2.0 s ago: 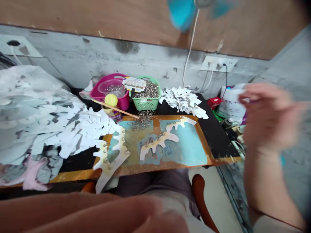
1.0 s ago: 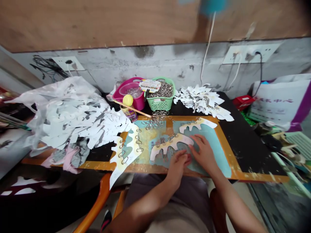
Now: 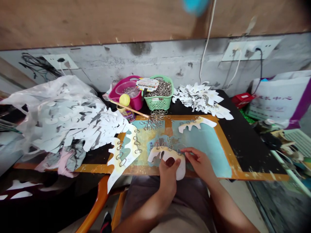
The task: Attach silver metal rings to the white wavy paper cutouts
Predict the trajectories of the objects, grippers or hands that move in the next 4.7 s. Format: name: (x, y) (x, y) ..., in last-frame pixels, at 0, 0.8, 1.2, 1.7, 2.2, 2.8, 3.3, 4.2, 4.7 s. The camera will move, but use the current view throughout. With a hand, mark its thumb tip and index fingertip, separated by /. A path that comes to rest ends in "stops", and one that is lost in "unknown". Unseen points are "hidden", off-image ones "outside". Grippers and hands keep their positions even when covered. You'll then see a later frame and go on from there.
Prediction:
white wavy paper cutout with metal rings: (170, 154) (169, 154) (174, 156) (177, 156) (178, 155) (177, 154) (177, 155) (179, 157) (179, 157)
left hand: (182, 158)/(175, 154) (182, 159)/(172, 152) (192, 183)/(186, 173) (186, 158)/(191, 149) (186, 158)/(187, 161) (187, 160)/(189, 162) (186, 161)/(190, 160) (187, 157)/(188, 155) (186, 159)/(188, 158)
right hand: (186, 153)/(181, 151) (182, 155)/(179, 153) (187, 155)/(185, 157) (190, 158)/(187, 159) (191, 158)/(187, 159) (196, 160)/(188, 156) (196, 163)/(189, 160) (194, 165)/(191, 154) (194, 165)/(189, 159)

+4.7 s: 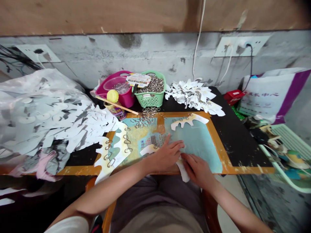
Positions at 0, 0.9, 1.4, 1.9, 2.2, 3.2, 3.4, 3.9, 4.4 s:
white wavy paper cutout with metal rings: (170, 155) (171, 157) (171, 157) (170, 158) (171, 157) (169, 156) (169, 160) (174, 172) (168, 158)
left hand: (178, 157)/(180, 156) (175, 159)/(176, 159) (175, 157)/(180, 158) (174, 158)/(176, 159) (173, 160)/(178, 157) (175, 170)/(177, 164) (174, 161)/(174, 154) (177, 166)/(174, 171) (170, 169)/(171, 171)
right hand: (186, 163)/(180, 157) (183, 167)/(177, 160) (183, 166)/(178, 159) (183, 162)/(175, 154) (185, 162)/(178, 154) (183, 156)/(184, 156) (179, 158)/(181, 161) (184, 163)/(184, 169) (176, 158)/(175, 164)

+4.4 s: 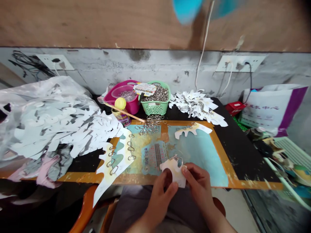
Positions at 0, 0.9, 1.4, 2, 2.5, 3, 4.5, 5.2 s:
white wavy paper cutout with metal rings: (174, 168) (168, 168) (171, 170) (169, 173) (172, 169) (169, 167) (177, 169) (182, 169)
left hand: (176, 180)/(176, 182) (174, 172)/(167, 182) (179, 175)/(170, 186) (160, 184)/(171, 170) (169, 166)/(169, 162) (168, 165)/(164, 160) (183, 167)/(189, 155) (185, 168)/(185, 170)
right hand: (183, 168)/(181, 175) (180, 175)/(182, 180) (182, 164)/(177, 168) (176, 171)/(177, 175) (181, 169)/(179, 157) (176, 165)/(174, 164) (185, 165)/(183, 166) (193, 171)/(187, 168)

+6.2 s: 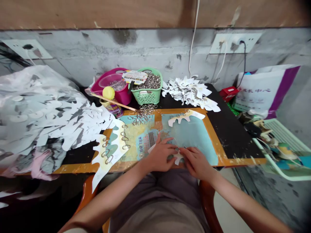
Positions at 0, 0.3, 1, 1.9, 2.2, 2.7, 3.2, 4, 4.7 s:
left hand: (176, 157)/(179, 154) (176, 150)/(176, 150) (174, 152)/(179, 149) (176, 152)/(182, 153) (173, 153)/(179, 151) (172, 154)/(177, 151) (173, 155)/(177, 154) (174, 166)/(176, 159) (174, 170)/(174, 167)
right hand: (186, 160)/(179, 150) (186, 160)/(181, 148) (186, 163)/(177, 157) (185, 163)/(176, 155) (184, 160)/(177, 151) (182, 158)/(175, 150) (184, 158)/(178, 155) (182, 157)/(181, 156) (177, 159)/(181, 158)

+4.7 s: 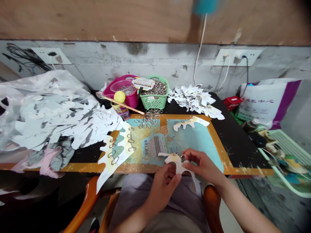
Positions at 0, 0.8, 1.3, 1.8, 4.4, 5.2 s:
white wavy paper cutout with metal rings: (177, 161) (165, 163) (170, 160) (170, 157) (176, 152) (180, 151)
left hand: (181, 174)/(180, 172) (174, 162)/(172, 167) (174, 159)/(174, 167) (174, 165)/(167, 170) (145, 159)/(166, 155) (133, 174)/(134, 175)
right hand: (183, 163)/(188, 163) (180, 172)/(183, 176) (177, 161)/(179, 167) (175, 160)/(175, 159) (182, 154)/(189, 162) (194, 159)/(192, 155)

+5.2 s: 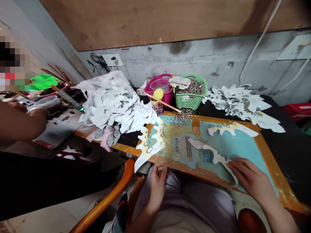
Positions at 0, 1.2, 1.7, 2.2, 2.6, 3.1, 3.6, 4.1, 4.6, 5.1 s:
left hand: (166, 165)/(164, 166) (157, 160)/(155, 158) (157, 163)/(154, 157) (157, 164)/(154, 155) (158, 165)/(156, 158) (154, 169)/(154, 162) (158, 164)/(156, 159) (158, 164)/(155, 158) (158, 163)/(155, 159) (159, 161)/(155, 156)
right hand: (234, 169)/(230, 164) (234, 173)/(234, 164) (192, 177)/(189, 162) (163, 171)/(158, 160) (161, 171)/(156, 157) (161, 170)/(156, 157) (168, 168)/(164, 157) stops

